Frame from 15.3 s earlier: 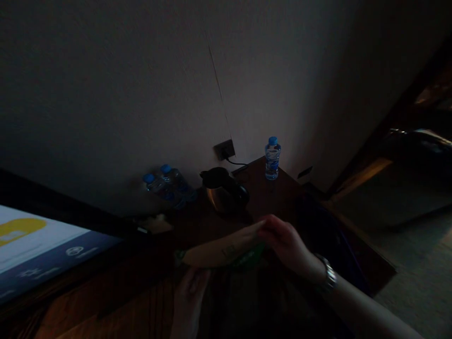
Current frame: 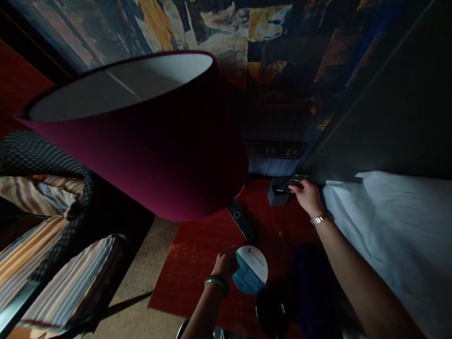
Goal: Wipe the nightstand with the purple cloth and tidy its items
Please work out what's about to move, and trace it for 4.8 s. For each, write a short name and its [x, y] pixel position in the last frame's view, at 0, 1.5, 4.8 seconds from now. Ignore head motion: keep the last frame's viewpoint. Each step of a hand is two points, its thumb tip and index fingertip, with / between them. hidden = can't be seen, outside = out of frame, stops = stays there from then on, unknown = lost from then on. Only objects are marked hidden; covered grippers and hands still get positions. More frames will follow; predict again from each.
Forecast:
purple cloth: [311, 287] [311, 287] [305, 225]
black remote control: [242, 221] [284, 179] [243, 209]
dark remote control with silver trim: [291, 184] hidden [245, 216]
gray remote holder box: [278, 193] [277, 190] [241, 215]
left hand: [240, 247]/[234, 251] [275, 202]/[268, 189] [243, 224]/[241, 213]
right hand: [289, 186]/[291, 187] [293, 192]/[284, 183] [304, 224]/[297, 209]

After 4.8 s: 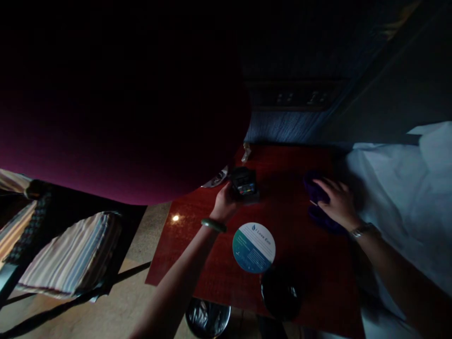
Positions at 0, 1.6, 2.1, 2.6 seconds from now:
purple cloth: [321, 200] [154, 233] [133, 240] [110, 265]
gray remote holder box: [242, 188] [269, 165] stops
left hand: [245, 199]/[242, 187] [178, 319]/[185, 316] outside outside
right hand: [318, 198]/[311, 181] [193, 203]/[179, 196] [196, 216]/[185, 213] [189, 238]/[176, 231]

